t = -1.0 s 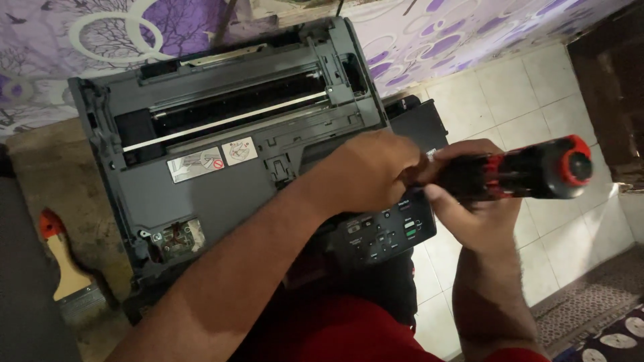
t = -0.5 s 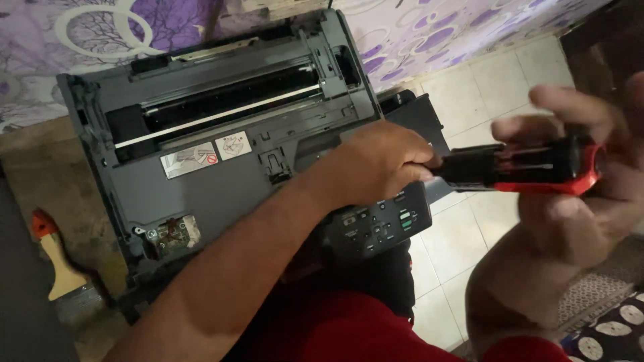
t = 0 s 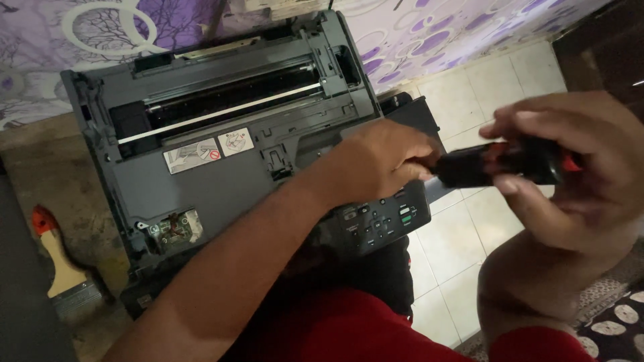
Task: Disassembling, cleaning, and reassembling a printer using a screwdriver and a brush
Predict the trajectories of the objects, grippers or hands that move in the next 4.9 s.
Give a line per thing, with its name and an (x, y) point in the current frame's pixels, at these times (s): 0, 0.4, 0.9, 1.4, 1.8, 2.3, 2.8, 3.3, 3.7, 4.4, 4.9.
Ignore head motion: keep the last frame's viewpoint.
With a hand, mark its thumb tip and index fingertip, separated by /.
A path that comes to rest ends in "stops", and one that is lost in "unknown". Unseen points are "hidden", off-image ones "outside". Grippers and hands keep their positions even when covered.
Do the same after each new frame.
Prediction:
black and red screwdriver: (500, 164) (497, 162) (496, 157) (496, 148) (500, 159) (485, 158) (483, 167) (488, 141) (492, 137) (493, 143) (496, 147)
left hand: (429, 175)/(427, 175) (438, 183)/(430, 175) (435, 183)/(428, 174) (436, 185)/(425, 169) (433, 187)/(433, 165) (421, 171)/(414, 173) (430, 180)/(409, 183) (431, 178)/(422, 165) (432, 171)/(423, 163) (436, 177)/(412, 172) (433, 179)/(429, 159)
right hand: (500, 174)/(521, 112) (485, 188)/(511, 120) (460, 185)/(524, 105) (463, 176)/(532, 109) (473, 180)/(538, 112) (478, 199)/(501, 117) (465, 188)/(492, 122) (458, 152)/(529, 70) (449, 142)/(548, 82) (470, 161)/(522, 95) (458, 136)/(537, 107)

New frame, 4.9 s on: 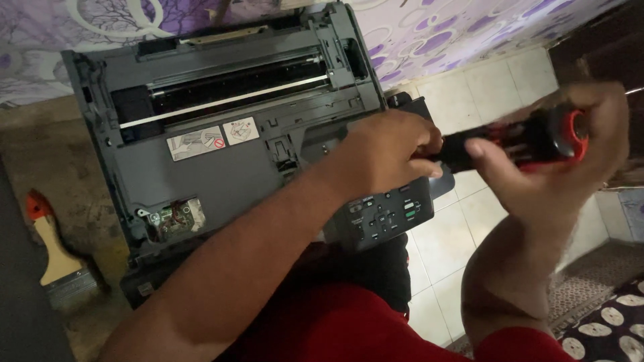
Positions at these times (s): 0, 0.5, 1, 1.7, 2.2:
black and red screwdriver: (505, 143) (509, 138) (508, 138) (494, 133) (493, 156)
left hand: (440, 174)/(435, 155) (437, 172)/(433, 163) (388, 127)/(384, 130) (329, 154)/(344, 152) (329, 150)/(341, 157)
right hand: (470, 130)/(551, 102) (464, 144)/(531, 105) (443, 158)/(458, 128) (432, 140)/(448, 141) (434, 158)/(454, 145)

